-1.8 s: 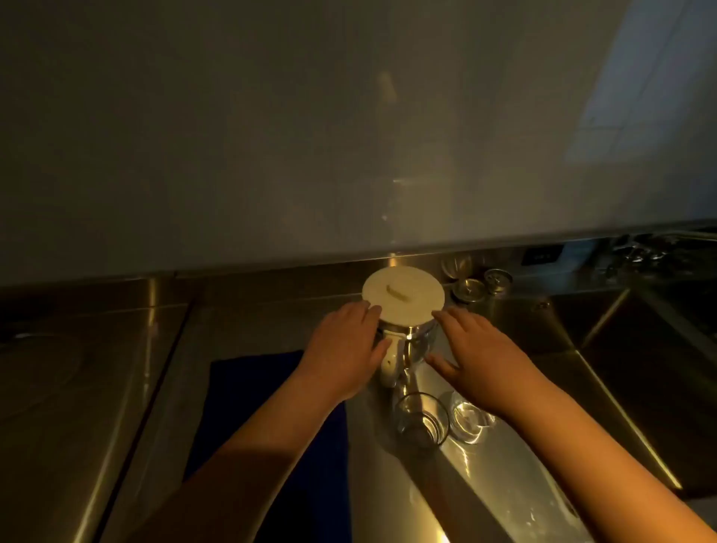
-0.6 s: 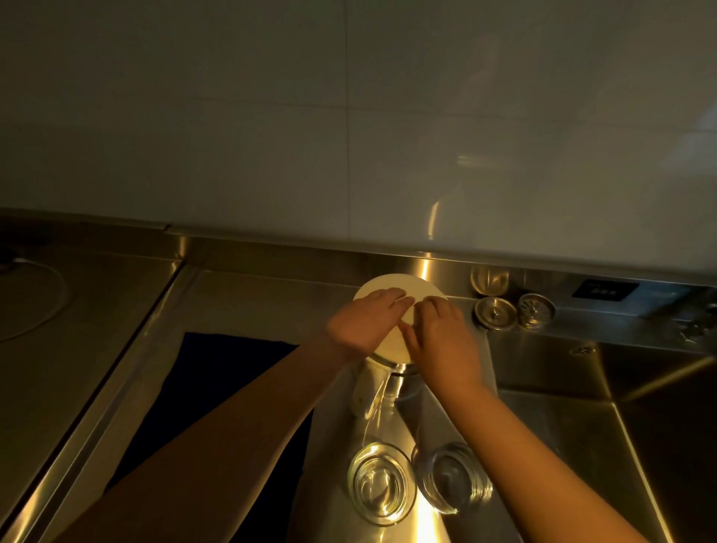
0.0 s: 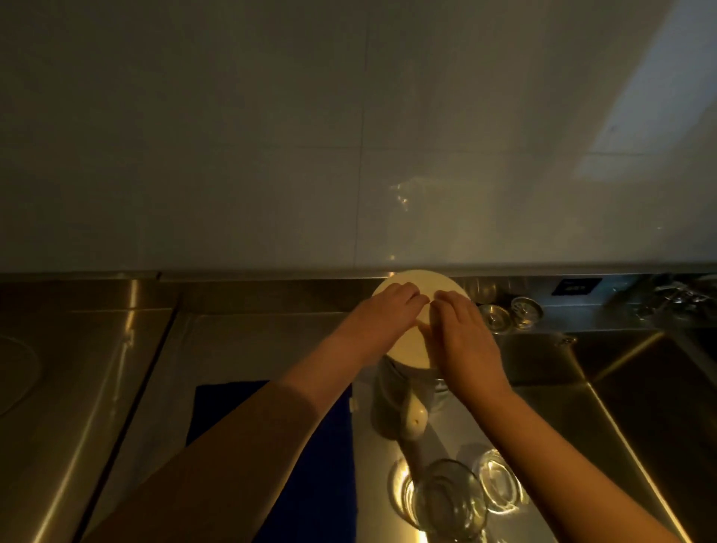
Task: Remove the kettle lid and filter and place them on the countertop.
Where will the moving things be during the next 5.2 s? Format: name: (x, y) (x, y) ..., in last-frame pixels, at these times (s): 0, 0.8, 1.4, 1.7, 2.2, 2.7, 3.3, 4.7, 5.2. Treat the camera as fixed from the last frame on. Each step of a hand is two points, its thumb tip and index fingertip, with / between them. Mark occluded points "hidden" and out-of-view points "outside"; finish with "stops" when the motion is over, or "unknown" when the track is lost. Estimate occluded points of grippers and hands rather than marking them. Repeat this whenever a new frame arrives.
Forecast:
round white kettle lid: (422, 319) (316, 338) (320, 343) stops
glass kettle with white handle and base: (414, 386) (414, 386) (414, 386) (414, 386) (414, 386) (414, 386) (414, 386) (423, 366) (427, 369)
left hand: (410, 324)/(429, 289) (313, 355)/(327, 314) (317, 348)/(327, 326) (321, 351)/(324, 315) (387, 353)/(394, 321) (419, 387)/(427, 354) (431, 380)/(431, 363) (425, 409)/(450, 365) (435, 403)/(452, 370)
right hand: (423, 332)/(435, 305) (320, 343)/(328, 317) (326, 338)/(329, 320) (325, 349)/(335, 315) (403, 393)/(416, 343) (437, 421)/(432, 379) (447, 382)/(432, 375) (461, 433)/(448, 374) (475, 436)/(458, 375)

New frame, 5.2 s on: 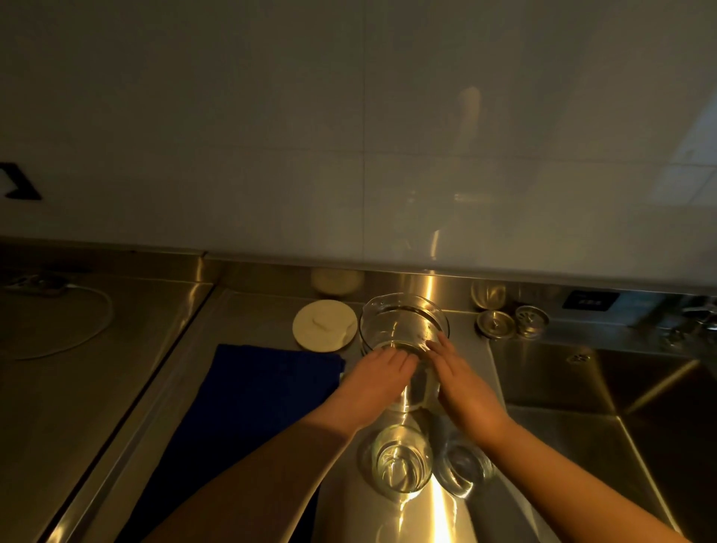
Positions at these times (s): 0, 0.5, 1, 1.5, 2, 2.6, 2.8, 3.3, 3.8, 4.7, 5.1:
glass kettle with white handle and base: (404, 347) (386, 349) (360, 348) (347, 356) (335, 364) (332, 369) (338, 368) (338, 366) (319, 368) (280, 363) (278, 361)
left hand: (398, 370)/(418, 344) (382, 375)/(399, 335) (351, 377)/(371, 338) (313, 387)/(333, 349) (278, 399)/(300, 369) (307, 384)/(317, 343) (325, 381)/(330, 348) (339, 373)/(348, 323) (301, 377)/(308, 321) (253, 364)/(260, 314) (256, 356)/(262, 317)
right hand: (439, 412)/(427, 352) (424, 362)/(398, 323) (384, 367)/(355, 328) (354, 377)/(321, 342) (318, 393)/(288, 365) (338, 388)/(319, 348) (329, 386)/(322, 349) (361, 385)/(347, 344) (333, 381)/(315, 332) (259, 358)/(267, 324) (234, 376)/(264, 316)

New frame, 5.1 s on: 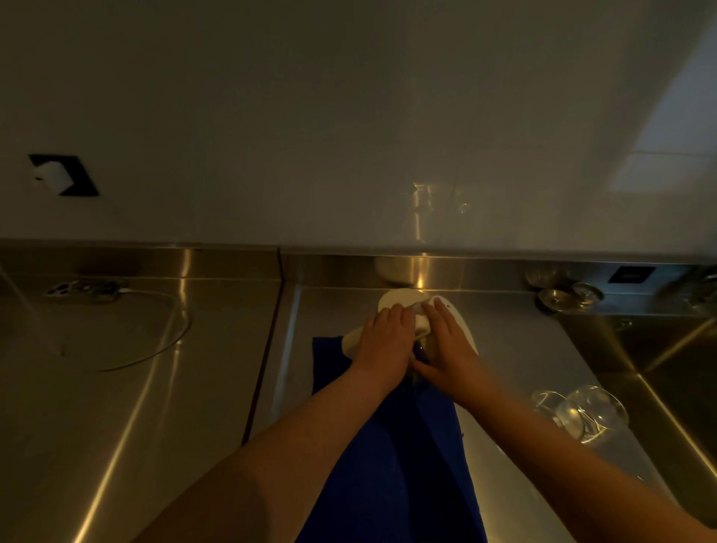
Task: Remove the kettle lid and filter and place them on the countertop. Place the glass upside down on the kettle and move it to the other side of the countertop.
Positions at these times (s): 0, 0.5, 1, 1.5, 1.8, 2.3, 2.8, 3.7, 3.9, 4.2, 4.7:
glass kettle with white handle and base: (419, 344) (439, 337) (416, 343) (398, 341) stops
clear drinking glass: (550, 415) (550, 415) (550, 415) (550, 415) (550, 415) (550, 415) (548, 419) (543, 424) (524, 426) (477, 433) (444, 454)
left hand: (415, 338)/(414, 302) (435, 326)/(432, 294) (402, 341)/(411, 294) (358, 353)/(378, 303) (365, 350)/(376, 304) (418, 354)/(405, 312) (527, 403)/(519, 355) (538, 439)/(540, 430) (520, 444)/(524, 433) (474, 458)/(475, 456) (442, 473)/(450, 460)
right hand: (404, 358)/(422, 300) (423, 339)/(437, 287) (406, 344)/(416, 301) (381, 350)/(388, 309) (379, 351)/(388, 310) (418, 357)/(417, 324) (519, 413)/(525, 362) (569, 463)/(552, 445) (551, 460)/(532, 444) (500, 462)/(483, 450) (455, 487)/(458, 416)

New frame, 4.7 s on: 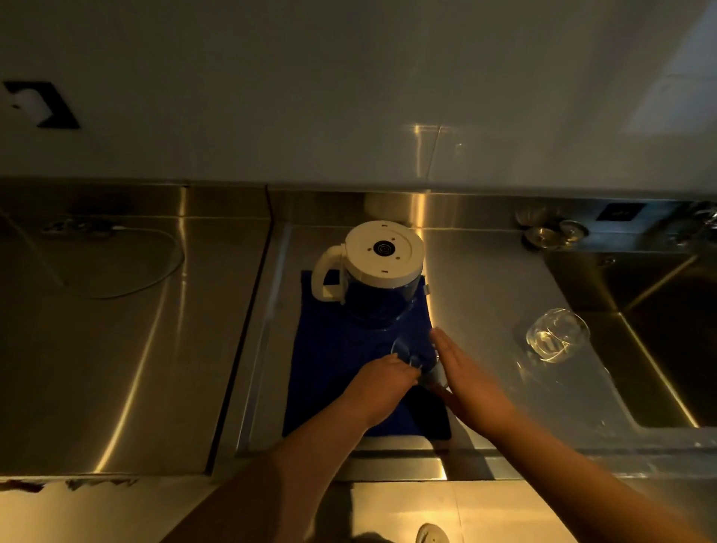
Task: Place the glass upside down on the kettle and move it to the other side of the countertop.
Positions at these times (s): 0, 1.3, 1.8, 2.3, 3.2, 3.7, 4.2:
clear drinking glass: (414, 362) (404, 362) (379, 354) (348, 359) (344, 346) (344, 346) hidden
clear drinking glass: (557, 335) (557, 335) (557, 335) (557, 335) (557, 335) (536, 324) (510, 277)
left hand: (412, 377)/(421, 368) (381, 371)/(403, 332) (380, 364)/(370, 313) (350, 360)/(340, 314) (501, 304)/(493, 267) (463, 260)/(451, 234) (412, 251)/(401, 231)
right hand: (422, 388)/(429, 328) (407, 378)/(408, 334) (387, 367)/(378, 322) (365, 377)/(349, 341) (550, 335)/(565, 299) (542, 323)/(531, 298) (505, 272)/(504, 248)

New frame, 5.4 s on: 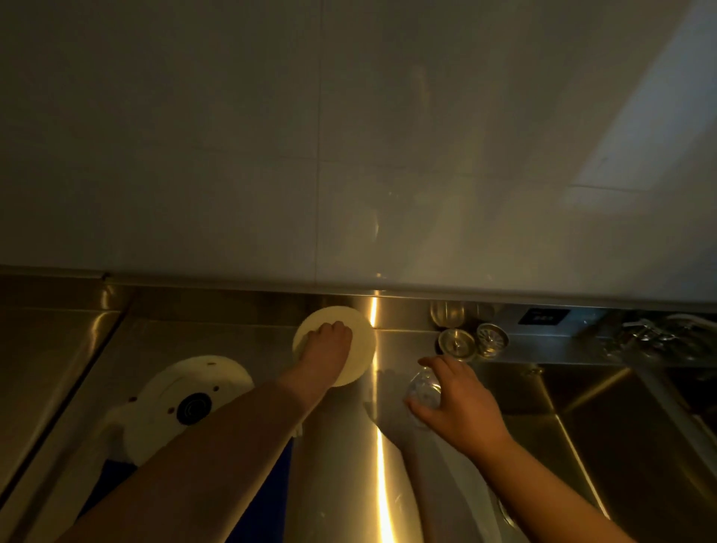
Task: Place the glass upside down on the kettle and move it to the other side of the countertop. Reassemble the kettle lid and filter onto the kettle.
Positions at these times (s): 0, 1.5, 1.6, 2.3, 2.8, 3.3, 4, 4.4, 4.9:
round white kettle lid: (334, 346) hidden hidden hidden hidden outside outside outside outside
clear drinking glass: (427, 389) hidden hidden hidden outside outside outside outside outside

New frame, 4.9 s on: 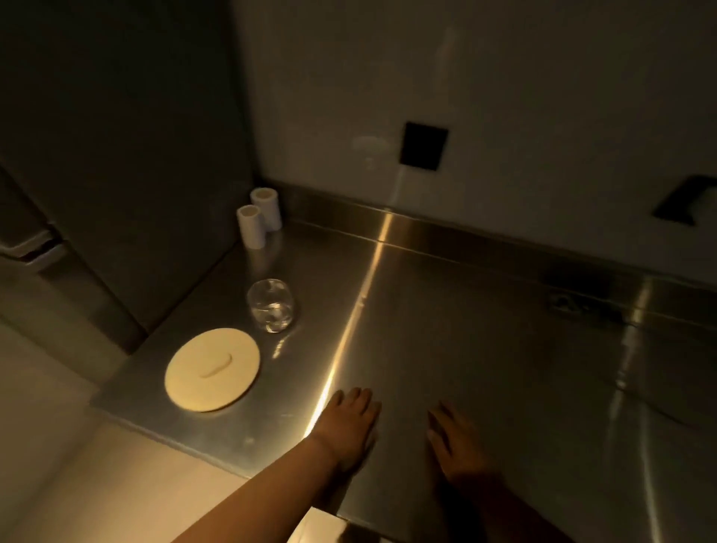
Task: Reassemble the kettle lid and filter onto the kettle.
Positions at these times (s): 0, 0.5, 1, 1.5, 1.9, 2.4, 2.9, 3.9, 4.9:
left hand: (375, 425)/(379, 391) (595, 540)/(596, 497) outside outside outside outside outside outside outside
right hand: (425, 426)/(429, 415) outside outside outside outside outside outside outside outside

